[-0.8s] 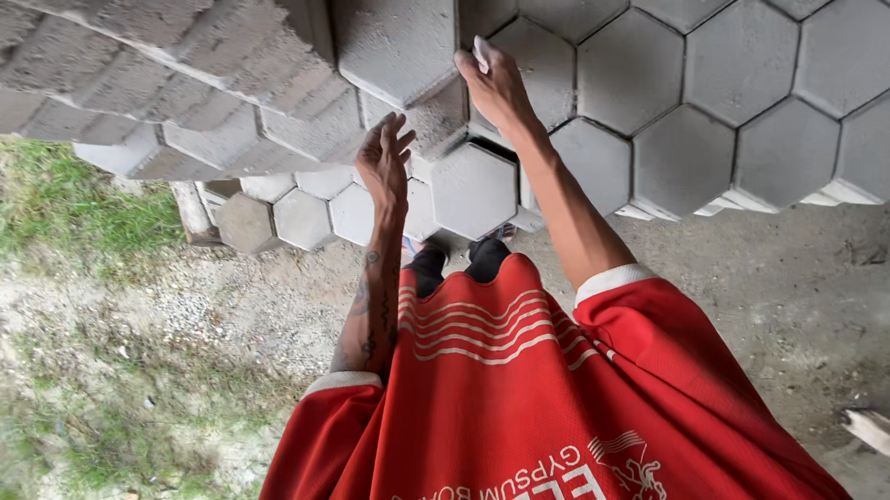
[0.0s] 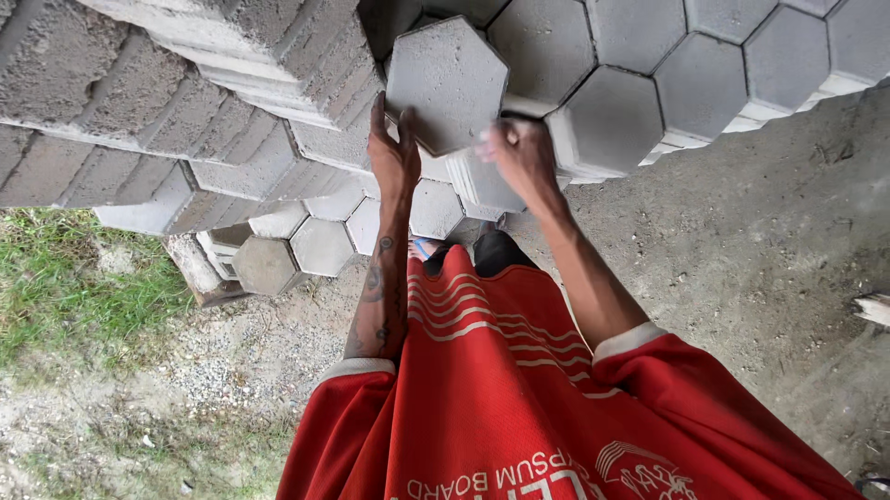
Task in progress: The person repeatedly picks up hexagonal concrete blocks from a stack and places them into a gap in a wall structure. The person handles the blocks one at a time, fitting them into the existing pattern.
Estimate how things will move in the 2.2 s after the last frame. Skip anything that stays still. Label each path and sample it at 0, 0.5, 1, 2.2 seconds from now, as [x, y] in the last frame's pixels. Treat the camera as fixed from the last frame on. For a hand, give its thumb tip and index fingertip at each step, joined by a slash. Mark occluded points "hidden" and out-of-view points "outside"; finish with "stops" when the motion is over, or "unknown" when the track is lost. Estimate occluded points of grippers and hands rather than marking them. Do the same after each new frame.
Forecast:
grey hexagonal concrete block: [446, 83] [451, 89] [455, 91] [539, 185]
left hand: [406, 112]/[381, 95] [410, 116]/[388, 96] [415, 118]/[397, 93] [509, 184]/[486, 168]
right hand: [492, 122]/[482, 137] [501, 80]/[509, 47] [505, 86]/[516, 55] [574, 188]/[585, 175]

